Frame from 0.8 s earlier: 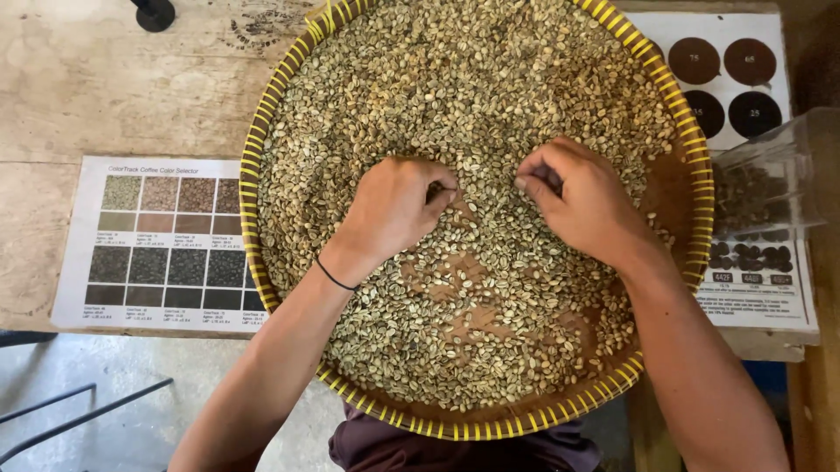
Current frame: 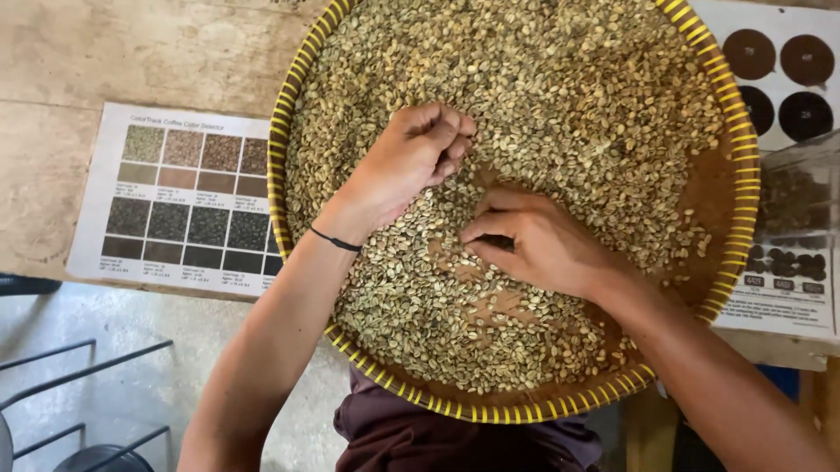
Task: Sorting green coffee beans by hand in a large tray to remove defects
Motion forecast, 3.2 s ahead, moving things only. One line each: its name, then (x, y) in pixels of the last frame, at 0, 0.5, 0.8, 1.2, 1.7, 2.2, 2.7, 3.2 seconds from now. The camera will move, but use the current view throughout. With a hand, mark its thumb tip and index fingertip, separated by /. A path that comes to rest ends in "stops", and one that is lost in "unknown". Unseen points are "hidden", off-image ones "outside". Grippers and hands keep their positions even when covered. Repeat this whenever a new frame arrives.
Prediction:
left hand: (451, 123)/(467, 137) (446, 279)/(447, 274) (439, 272)/(439, 279) (424, 208)/(440, 215) (414, 208)/(432, 214) (472, 218)/(481, 213) (461, 218)/(474, 218) (478, 220)/(483, 210)
right hand: (476, 250)/(466, 244) (482, 236)/(481, 237) (502, 234)/(492, 244) (477, 266)/(467, 266) (479, 273)/(472, 258) (556, 206)/(519, 207) (532, 208)/(510, 202) (522, 188)/(512, 181)

